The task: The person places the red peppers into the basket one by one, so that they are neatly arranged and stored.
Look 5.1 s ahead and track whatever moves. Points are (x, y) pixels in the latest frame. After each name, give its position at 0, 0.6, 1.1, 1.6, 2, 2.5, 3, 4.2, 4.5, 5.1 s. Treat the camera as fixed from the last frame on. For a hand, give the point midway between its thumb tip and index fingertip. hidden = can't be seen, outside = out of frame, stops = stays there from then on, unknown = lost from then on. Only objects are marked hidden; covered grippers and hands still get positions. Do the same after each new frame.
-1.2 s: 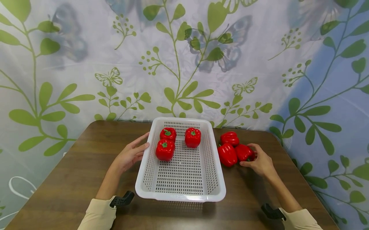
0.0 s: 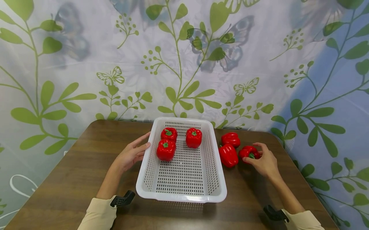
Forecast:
red bell pepper: (248, 155) (250, 156) (250, 155) (251, 146) (246, 140) (236, 135) (219, 132) (196, 145) (194, 148) (193, 153)
right hand: (252, 151) (252, 151) (253, 151) (254, 141) (249, 136) (238, 130) (221, 128) (196, 142) (194, 146) (193, 151)

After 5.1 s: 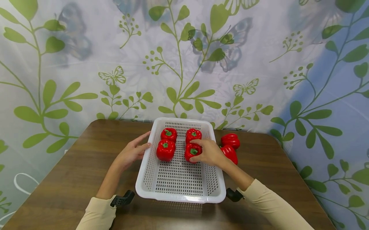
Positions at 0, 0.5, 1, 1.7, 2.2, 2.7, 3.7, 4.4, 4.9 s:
right hand: (193, 151) (192, 151) (192, 151) (194, 146) (204, 136) (224, 137) (227, 148) (226, 149) (231, 148)

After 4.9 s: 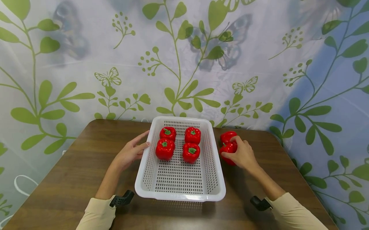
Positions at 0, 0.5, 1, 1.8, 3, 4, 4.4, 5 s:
red bell pepper: (228, 153) (231, 149) (231, 143) (229, 130) (190, 140) (173, 163) (169, 166) (166, 170)
right hand: (231, 147) (234, 143) (233, 139) (231, 127) (194, 137) (176, 160) (171, 165) (168, 169)

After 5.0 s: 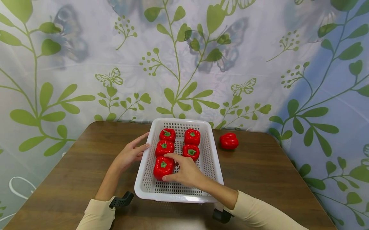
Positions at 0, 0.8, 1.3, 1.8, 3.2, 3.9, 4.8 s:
right hand: (166, 167) (166, 169) (165, 170) (168, 168) (219, 136) (236, 131) (236, 132)

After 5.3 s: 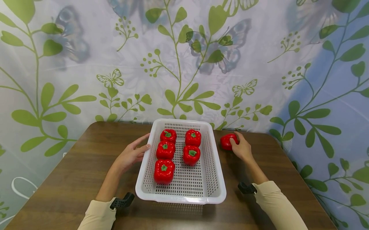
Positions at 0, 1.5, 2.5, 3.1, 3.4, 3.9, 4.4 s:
right hand: (237, 135) (236, 138) (232, 140) (232, 141) (232, 142) (236, 139) (234, 135)

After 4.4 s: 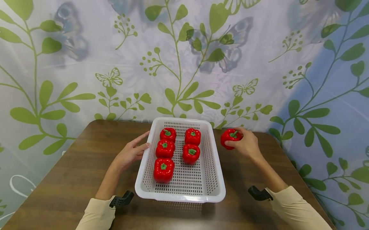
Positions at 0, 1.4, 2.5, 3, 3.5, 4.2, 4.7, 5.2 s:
red bell pepper: (231, 139) (202, 147) (193, 169) (192, 170) stops
right hand: (234, 135) (204, 144) (192, 167) (190, 169) (190, 171) (191, 171) (190, 169) (194, 162)

